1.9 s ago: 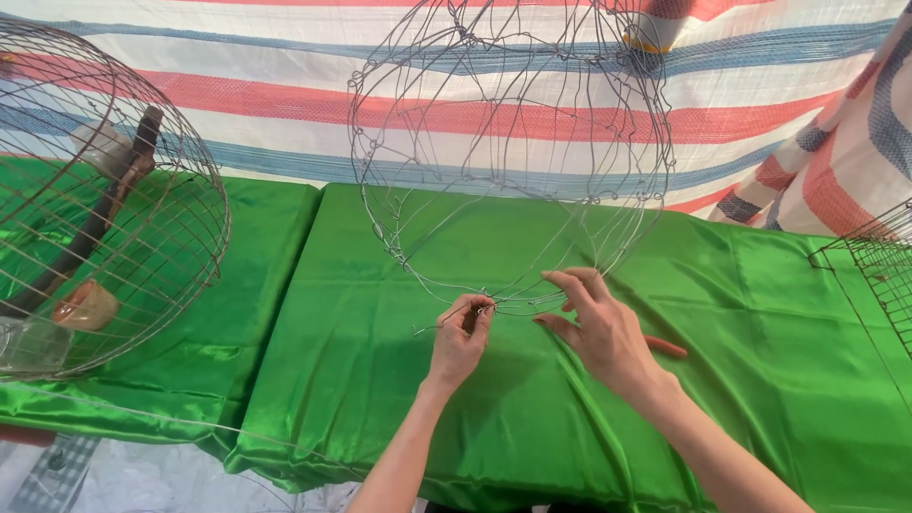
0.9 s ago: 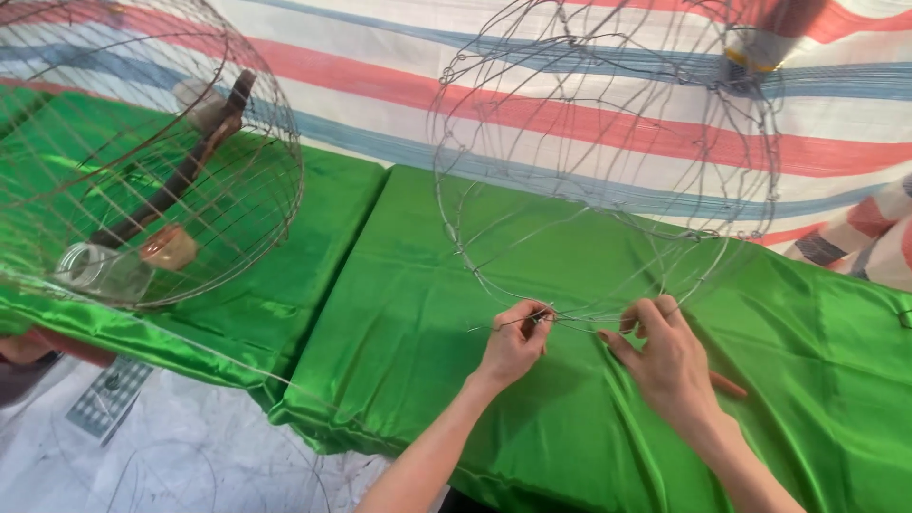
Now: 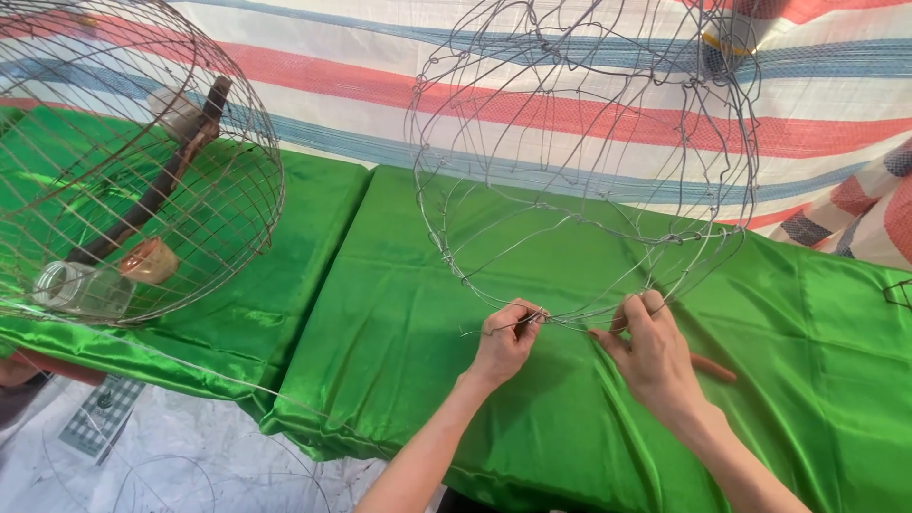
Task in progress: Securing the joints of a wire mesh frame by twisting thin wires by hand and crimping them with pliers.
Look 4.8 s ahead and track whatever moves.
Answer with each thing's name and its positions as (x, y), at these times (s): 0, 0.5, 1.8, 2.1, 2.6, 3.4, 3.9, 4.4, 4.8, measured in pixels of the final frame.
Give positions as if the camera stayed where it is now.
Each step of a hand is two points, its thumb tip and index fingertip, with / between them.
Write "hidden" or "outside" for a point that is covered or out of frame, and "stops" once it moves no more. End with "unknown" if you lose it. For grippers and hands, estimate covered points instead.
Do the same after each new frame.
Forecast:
silver wire mesh frame: (584, 154) (573, 151) (580, 129) (582, 125) (589, 107) (586, 102) (588, 90) (594, 72) (603, 66)
red-handled pliers: (703, 368) (703, 368) (703, 368) (703, 368) (671, 368) (675, 329) (659, 257) (666, 232) (684, 210)
left hand: (538, 321)/(545, 317) (540, 324)/(550, 321) (537, 311)/(551, 305) (537, 307)/(549, 294) (545, 283)/(550, 268) (541, 262)/(548, 260) (549, 244)/(562, 244) (552, 234)/(561, 233) (562, 229)/(568, 234)
right hand: (598, 334)/(621, 330) (594, 340)/(617, 323) (633, 294)/(618, 283) (603, 331)/(605, 320) (661, 401)/(671, 347) (668, 347)/(679, 323) (675, 250)/(681, 223) (694, 241)/(693, 218) (675, 237)/(694, 170)

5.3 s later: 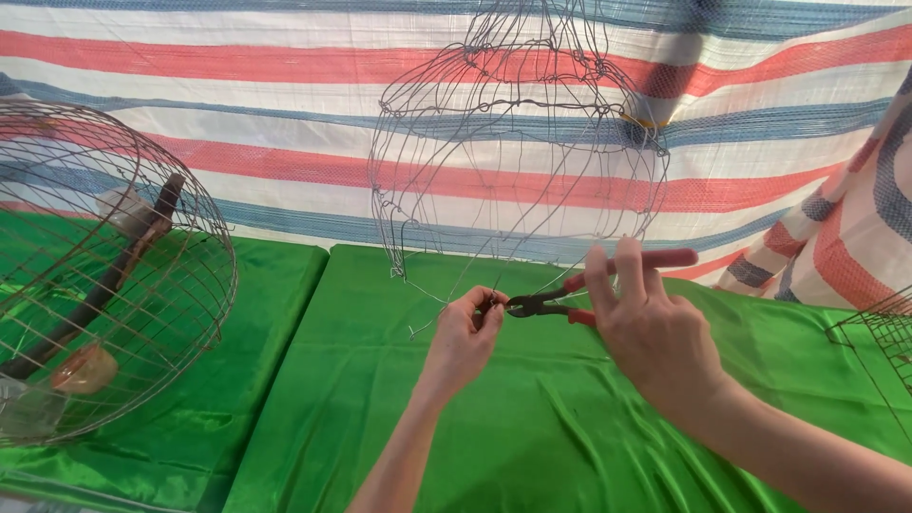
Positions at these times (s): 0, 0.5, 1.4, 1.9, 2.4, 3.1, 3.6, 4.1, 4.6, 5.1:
silver wire mesh frame: (520, 154) (519, 160) (518, 165) (520, 175) (523, 197) (522, 202) stops
red-handled pliers: (581, 296) (566, 301) (576, 306) (602, 380) (561, 419) (560, 403) (559, 396) (558, 398) (565, 389) (562, 389)
left hand: (503, 310)/(511, 312) (508, 312)/(516, 314) (504, 317)/(514, 317) (509, 326)/(518, 325) (513, 349)/(516, 342) (510, 352)/(514, 346) stops
right hand: (610, 280)/(606, 250) (608, 277)/(592, 232) (593, 287)/(600, 259) (585, 397)/(615, 413) (541, 416)/(543, 444) (546, 409)/(577, 440) (548, 407)/(573, 430) (555, 413)/(573, 432) (564, 404)/(575, 414) (561, 402)/(571, 412)

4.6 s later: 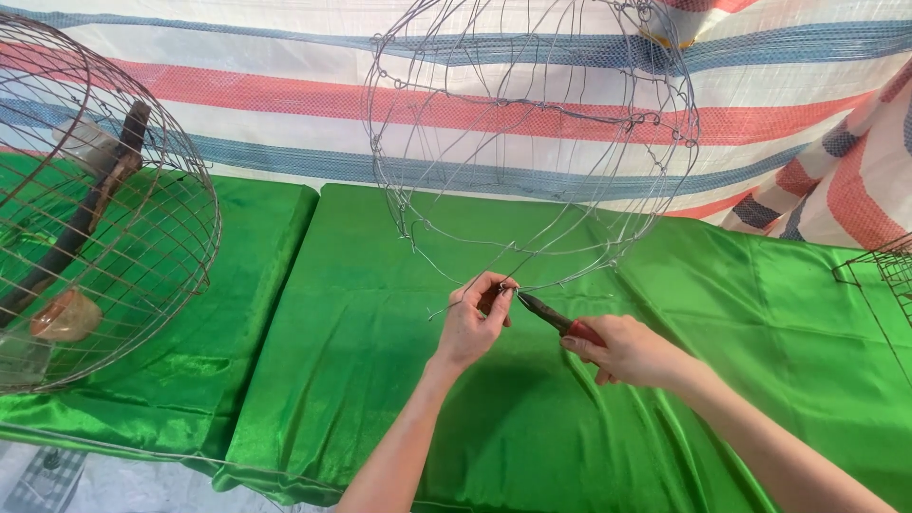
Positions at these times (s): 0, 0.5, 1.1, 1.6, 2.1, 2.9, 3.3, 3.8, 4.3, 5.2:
right hand: (569, 344)/(579, 354) (566, 342)/(576, 352) (568, 342)/(579, 336) (575, 345)/(582, 334) (570, 346)/(578, 338) (572, 343)/(580, 330) (572, 336)/(573, 319) (576, 331)/(583, 331) (572, 332)/(586, 325) (578, 332)/(594, 328)

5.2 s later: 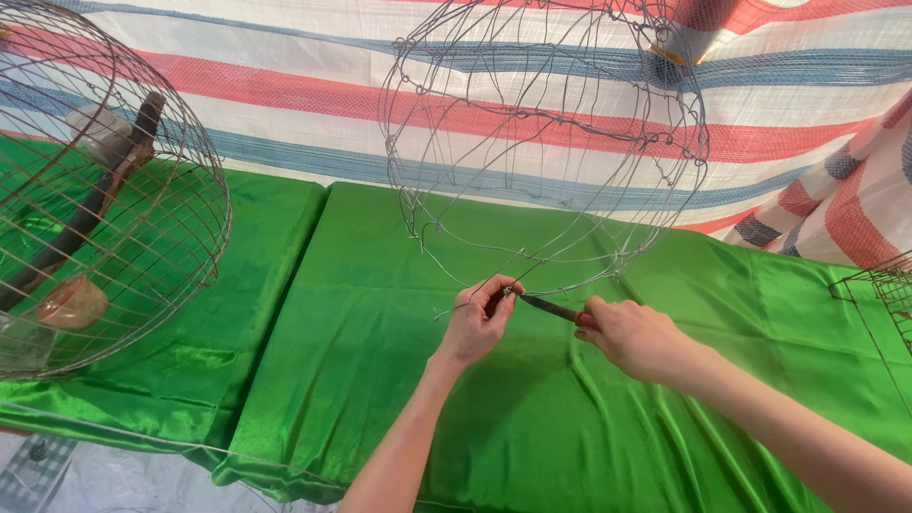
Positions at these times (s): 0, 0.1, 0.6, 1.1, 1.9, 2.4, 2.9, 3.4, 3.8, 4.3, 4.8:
red-handled pliers: (581, 319) (581, 317) (579, 313) (579, 315) (579, 318) (593, 346) (560, 357) (561, 349) stops
right hand: (582, 337)/(597, 333) (582, 333)/(598, 329) (583, 329)/(602, 328) (581, 334)/(606, 339) (567, 321)/(592, 352) (593, 350)/(599, 374) (556, 361)/(558, 375) (553, 355)/(562, 374) (559, 358)/(566, 373) (563, 354)/(564, 368) (555, 354)/(563, 377)

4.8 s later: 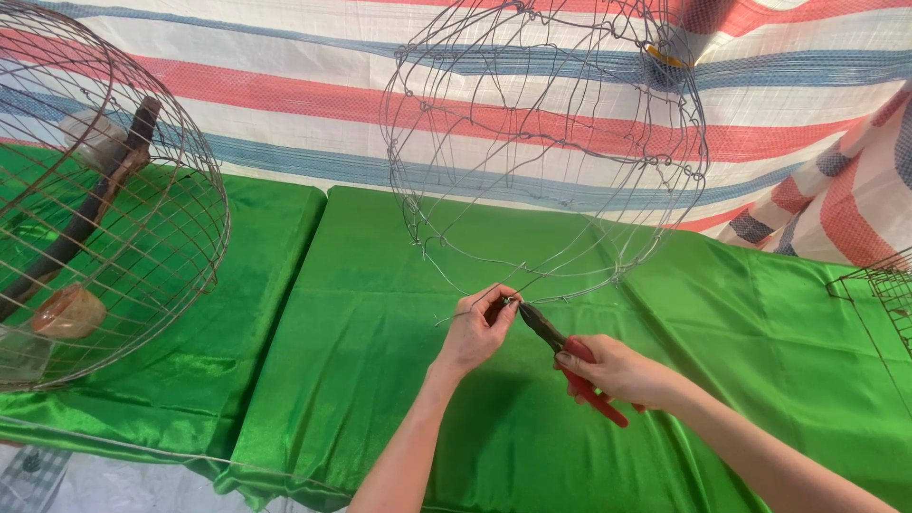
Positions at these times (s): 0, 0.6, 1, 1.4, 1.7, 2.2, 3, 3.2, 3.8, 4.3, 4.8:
red-handled pliers: (569, 352) (575, 341) (578, 340) (579, 329) (578, 327) (582, 326) (579, 320) (578, 317) (580, 321) (582, 321) (590, 369)
right hand: (562, 356)/(569, 379) (578, 349)/(582, 367) (575, 349)/(580, 364) (583, 343)/(589, 355) (585, 345)/(591, 351) (589, 341)/(597, 351) (581, 335)/(595, 346) (580, 332)/(596, 343) (577, 333)/(598, 358) (577, 331)/(597, 353) (587, 377)/(583, 402)

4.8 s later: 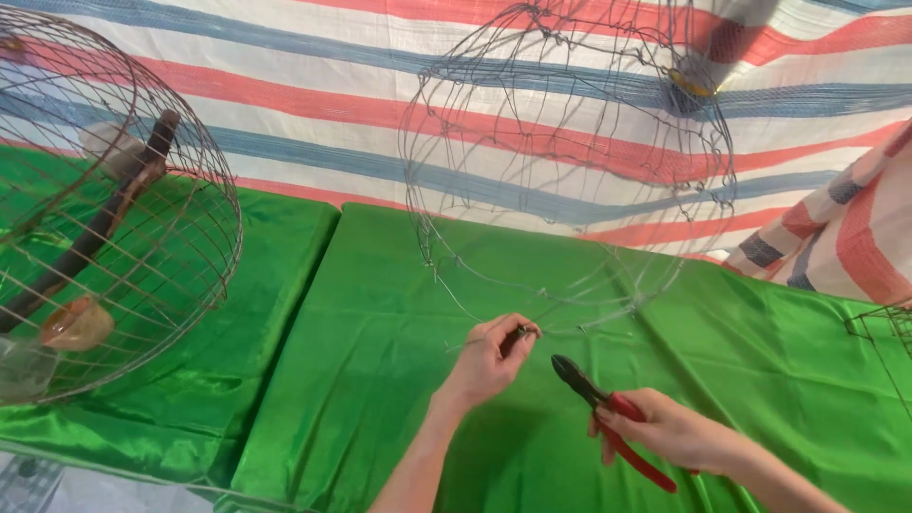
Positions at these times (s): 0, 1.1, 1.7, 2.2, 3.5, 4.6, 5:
silver wire mesh frame: (570, 165) (572, 176) (570, 182) (566, 186) stops
red-handled pliers: (606, 409) (625, 433) (588, 428) (648, 409) (622, 419) stops
left hand: (532, 340)/(537, 342) (535, 348)/(538, 341) (533, 355)/(535, 346) (526, 363)/(536, 346) (515, 363)/(527, 349) (513, 356)/(518, 362) (523, 387)/(518, 349)
right hand: (602, 416)/(596, 441) (602, 426)/(600, 441) (564, 420)/(567, 441) (639, 426)/(647, 403) (518, 367)/(519, 339) (522, 349)/(512, 348) (524, 355)/(512, 348)

